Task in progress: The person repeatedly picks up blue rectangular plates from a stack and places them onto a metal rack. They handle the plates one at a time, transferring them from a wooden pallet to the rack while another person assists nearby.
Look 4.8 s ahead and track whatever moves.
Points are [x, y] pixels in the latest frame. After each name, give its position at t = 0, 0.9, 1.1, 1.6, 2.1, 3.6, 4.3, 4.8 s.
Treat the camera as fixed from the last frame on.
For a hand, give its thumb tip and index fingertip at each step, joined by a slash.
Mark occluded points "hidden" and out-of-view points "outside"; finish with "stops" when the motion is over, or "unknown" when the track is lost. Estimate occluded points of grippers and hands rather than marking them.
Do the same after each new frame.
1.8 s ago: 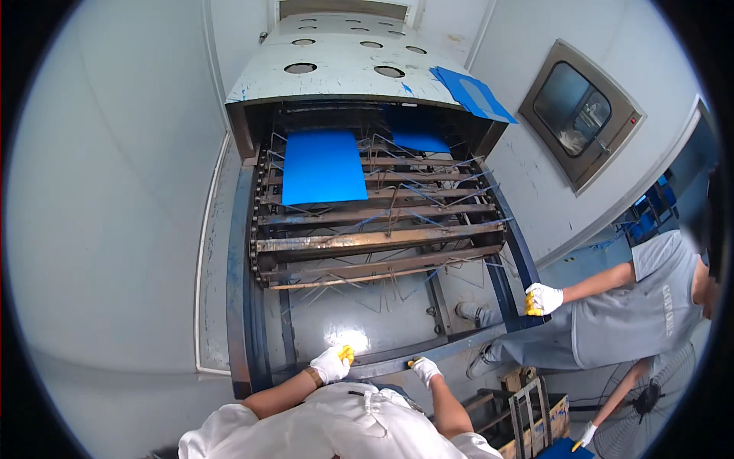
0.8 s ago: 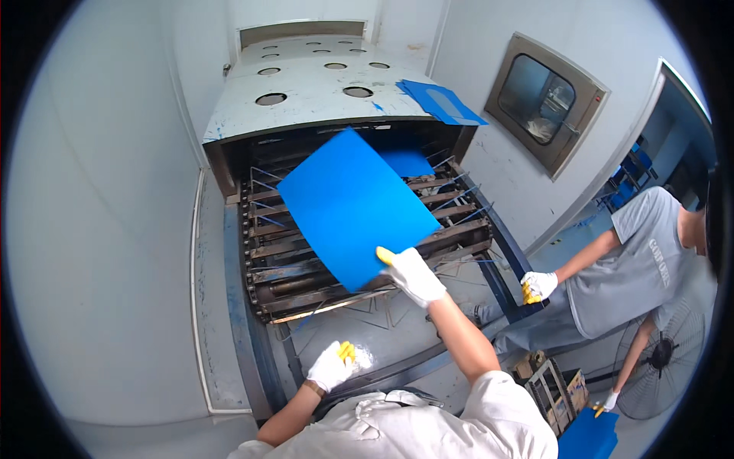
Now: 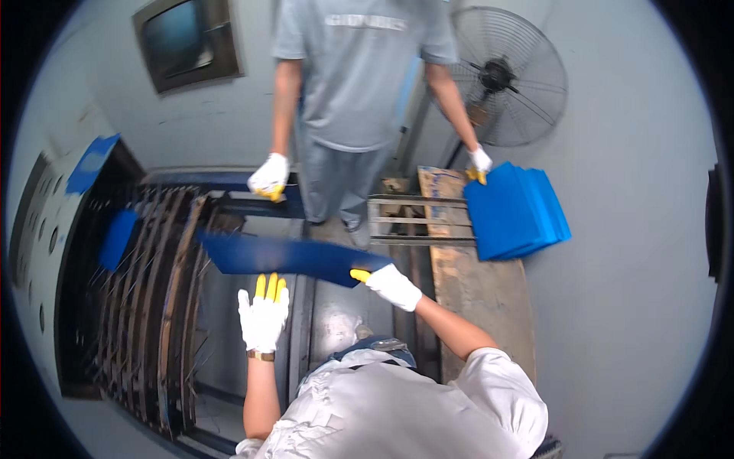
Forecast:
blue rectangular plate: [292, 256] [500, 206] [497, 207] [496, 206] [505, 208] [504, 216] hidden hidden
left hand: [244, 290]/[263, 276] [328, 324]/[343, 318] [324, 332]/[339, 325] [324, 334]/[339, 327] [325, 330]/[341, 324] [294, 357]/[292, 347] [271, 360]/[276, 354] [274, 361]/[277, 355]
right hand: [358, 276]/[355, 271] [495, 236]/[494, 241] [494, 238]/[492, 243] [492, 244]/[495, 244] [500, 245]/[489, 255] [342, 293]/[349, 307] [376, 333]/[380, 334] [374, 327]/[376, 328]

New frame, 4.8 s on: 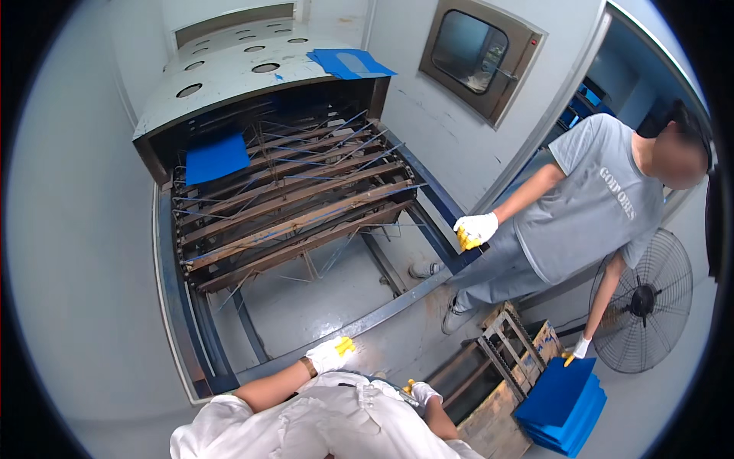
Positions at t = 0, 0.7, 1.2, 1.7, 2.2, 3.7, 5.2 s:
blue rectangular plate: [217, 158] [217, 158] [217, 158] [217, 158] [252, 169] [569, 386] [560, 393]
left hand: [338, 339]/[345, 338] [314, 350]/[318, 346] [301, 345]/[305, 337] [286, 327]/[290, 323] [269, 304]/[280, 302] [409, 348]/[415, 354] [396, 354]/[404, 359]
right hand: [409, 387]/[408, 389] [356, 335]/[361, 329] [348, 339]/[353, 340] [237, 199]/[229, 205] [288, 221]/[292, 214] [538, 406]/[535, 408] [469, 378]/[459, 379]

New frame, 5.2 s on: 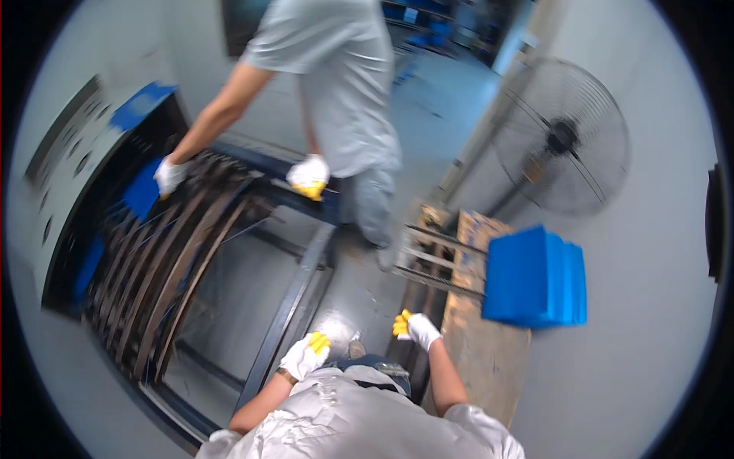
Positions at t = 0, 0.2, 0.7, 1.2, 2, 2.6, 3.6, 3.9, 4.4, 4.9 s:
blue rectangular plate: [88, 266] [88, 266] [88, 266] [88, 266] [88, 266] [88, 266] [78, 287] [87, 260] [153, 319] [444, 259]
left hand: [309, 334]/[321, 334] [310, 338]/[317, 335] [297, 328]/[299, 324] [291, 335]/[292, 332] [267, 343]/[270, 337] [235, 370]/[235, 362] [200, 367]/[204, 362] [191, 356]/[193, 350] [200, 307]/[200, 296] [292, 307]/[308, 307]
right hand: [409, 313]/[400, 319] [353, 319]/[348, 325] [288, 342]/[287, 336] [288, 343]/[283, 340] [265, 332]/[263, 326] [279, 335]/[281, 325] [104, 299]/[105, 287] [151, 279]/[151, 265] [262, 315]/[248, 302] [433, 302]/[431, 302]

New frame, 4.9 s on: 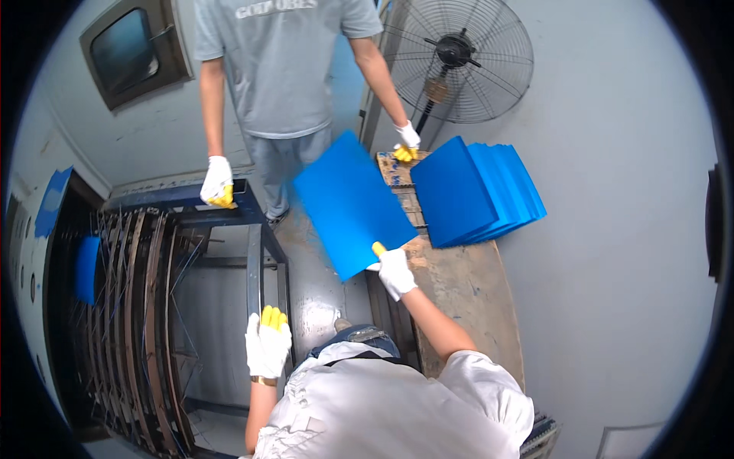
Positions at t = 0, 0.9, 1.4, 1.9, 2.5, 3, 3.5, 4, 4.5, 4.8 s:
blue rectangular plate: [353, 207] [452, 177] [449, 183] [437, 200] [414, 203] [384, 218] outside hidden hidden hidden
left hand: [254, 318]/[268, 311] [291, 326]/[298, 327] [288, 318]/[292, 311] [269, 296]/[261, 279] [245, 328]/[244, 320] [221, 448]/[195, 429] unknown
right hand: [379, 251]/[378, 253] [456, 214]/[455, 209] [448, 224]/[447, 232] [460, 222]/[453, 238] [444, 224]/[440, 236] [435, 237]/[431, 249] [336, 295]/[339, 305] [286, 320]/[295, 328] [255, 340]/[264, 345] [247, 341]/[258, 346]

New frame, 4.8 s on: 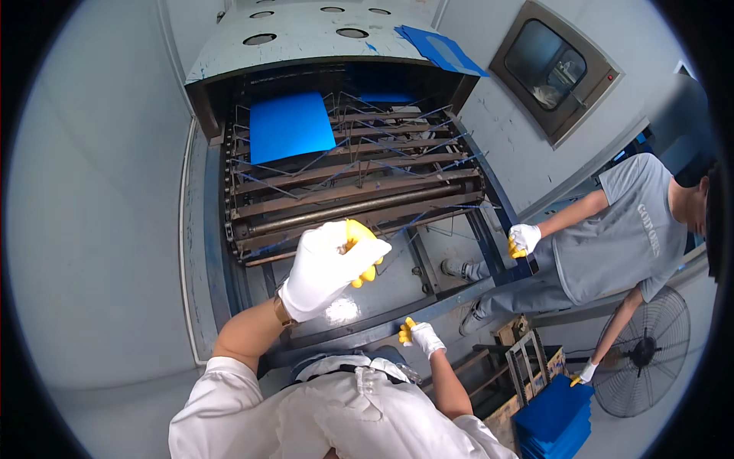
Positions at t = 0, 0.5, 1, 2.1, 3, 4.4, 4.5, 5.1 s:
blue rectangular plate: [290, 126] [290, 126] [293, 142] [561, 404] [554, 403] stops
left hand: [379, 251]/[377, 257] [318, 341]/[316, 337] [318, 327]/[313, 321] [394, 363]/[390, 357] [397, 367]/[395, 362] [402, 371]/[396, 366] [403, 372]/[397, 366] [397, 370]/[392, 364]
right hand: [408, 320]/[402, 329] [321, 220]/[311, 226] [299, 171]/[304, 163] [540, 417]/[536, 419] [518, 417]/[524, 419] [515, 419]/[527, 421] [514, 422]/[527, 421] [533, 421]/[527, 422]

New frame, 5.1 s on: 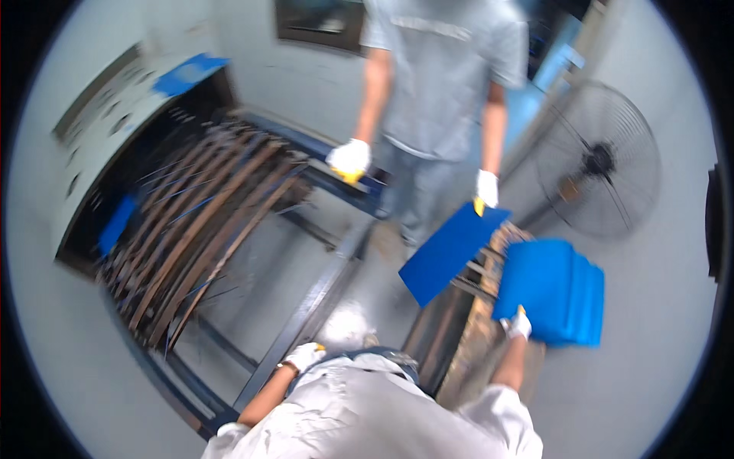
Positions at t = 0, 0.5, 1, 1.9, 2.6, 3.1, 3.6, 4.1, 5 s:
blue rectangular plate: [117, 224] [117, 224] [117, 224] [117, 224] [117, 224] [116, 241] [213, 246] [472, 231] [512, 267]
left hand: [325, 353]/[322, 349] [329, 350]/[326, 347] [332, 351]/[329, 349] [299, 354]/[299, 354] [239, 362]/[244, 361] [229, 357]/[233, 353] [251, 361]/[249, 359] [307, 347]/[305, 345] [332, 347]/[331, 346]
right hand: [524, 308]/[518, 313] [517, 316]/[513, 314] [515, 314]/[510, 311] [360, 293]/[356, 294] [157, 281]/[157, 285] [123, 260]/[126, 248] [282, 248]/[269, 230] [471, 279]/[469, 285] [508, 299]/[510, 298]

